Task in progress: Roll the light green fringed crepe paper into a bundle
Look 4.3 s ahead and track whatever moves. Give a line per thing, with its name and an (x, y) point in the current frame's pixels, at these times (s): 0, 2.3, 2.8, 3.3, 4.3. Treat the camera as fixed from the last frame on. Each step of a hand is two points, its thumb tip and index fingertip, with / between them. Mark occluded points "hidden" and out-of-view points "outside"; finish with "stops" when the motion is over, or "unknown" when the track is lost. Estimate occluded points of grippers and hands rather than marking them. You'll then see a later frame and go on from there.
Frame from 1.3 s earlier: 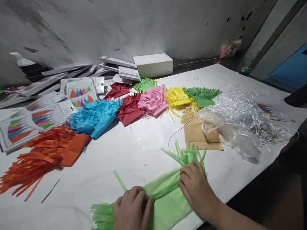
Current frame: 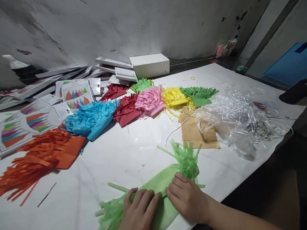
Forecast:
light green fringed crepe paper: (163, 193) (212, 161) hidden hidden (234, 139)
clear plastic bag: (226, 132) (226, 132) (226, 132) (226, 132) (208, 120)
left hand: (152, 203)/(161, 197) (237, 183)/(227, 191) unknown
right hand: (171, 194)/(168, 197) (259, 183)/(241, 180) unknown

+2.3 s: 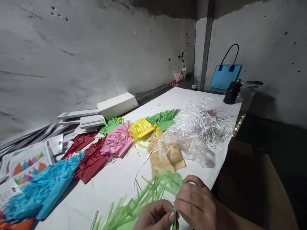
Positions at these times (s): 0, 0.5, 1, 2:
light green fringed crepe paper: (151, 199) hidden hidden (194, 154)
clear plastic bag: (187, 148) (187, 148) (187, 148) (173, 143)

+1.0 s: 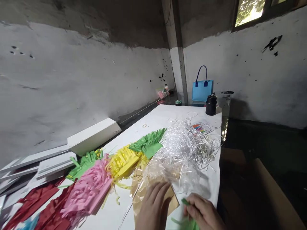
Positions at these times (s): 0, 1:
clear plastic bag: (175, 179) (163, 174)
left hand: (167, 199)/(171, 188) (175, 177)/(181, 172)

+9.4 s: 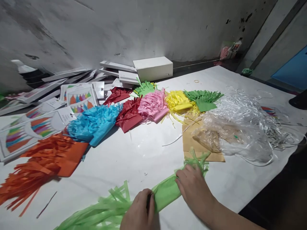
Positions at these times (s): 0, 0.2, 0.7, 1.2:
left hand: (150, 195)/(153, 200) (151, 194)/(153, 200) (157, 211)/(164, 202) (152, 200)/(152, 203)
right hand: (179, 174)/(178, 180) (185, 186)/(176, 182) (174, 205)/(167, 200) (181, 184)/(182, 192)

